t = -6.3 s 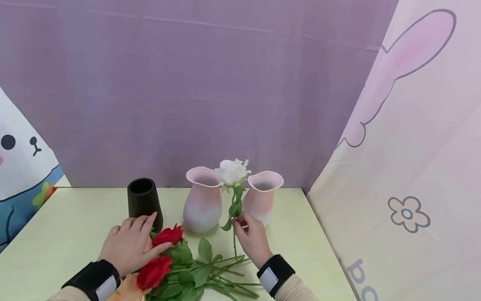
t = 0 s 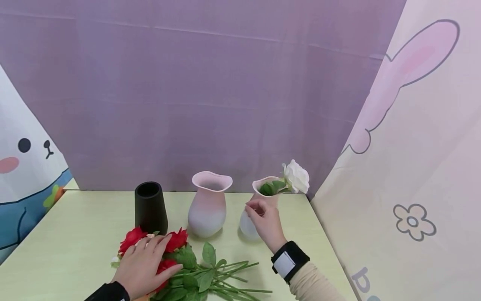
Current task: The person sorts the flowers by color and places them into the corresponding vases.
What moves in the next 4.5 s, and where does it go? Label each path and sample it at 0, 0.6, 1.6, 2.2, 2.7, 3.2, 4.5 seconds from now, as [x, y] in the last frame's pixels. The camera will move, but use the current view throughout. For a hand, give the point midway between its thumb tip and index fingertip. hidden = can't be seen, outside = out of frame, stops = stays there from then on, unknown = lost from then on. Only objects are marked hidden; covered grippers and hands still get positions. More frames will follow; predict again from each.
left hand: [176, 245] [163, 254] [154, 267] [149, 273] [150, 278] stops
right hand: [247, 205] [232, 217] [213, 237] [204, 251] unknown

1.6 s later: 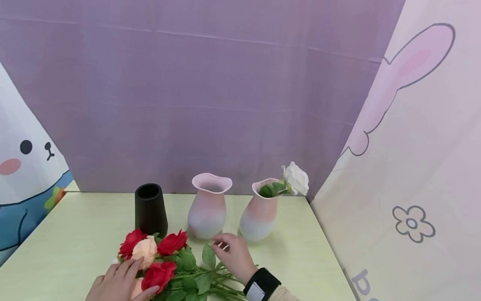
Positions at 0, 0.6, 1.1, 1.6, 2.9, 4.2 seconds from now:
red rose: [159, 276] [159, 276] [159, 276] [159, 276] [158, 275] [166, 246]
left hand: [154, 269] [149, 275] [150, 280] [147, 281] [147, 281] [156, 264]
right hand: [213, 239] [204, 253] unknown

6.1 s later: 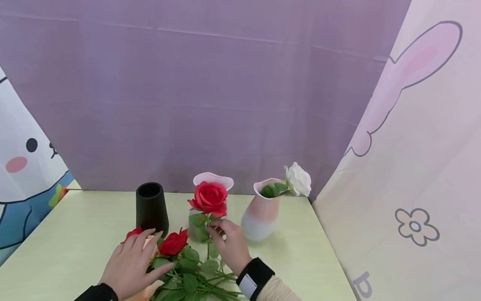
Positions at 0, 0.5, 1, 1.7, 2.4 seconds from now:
red rose: [210, 201] [217, 189] [229, 173] [259, 166] [275, 161]
left hand: [163, 246] [171, 238] [175, 232] [182, 230] [189, 231]
right hand: [209, 225] [215, 216] [222, 201] [236, 186] [247, 179]

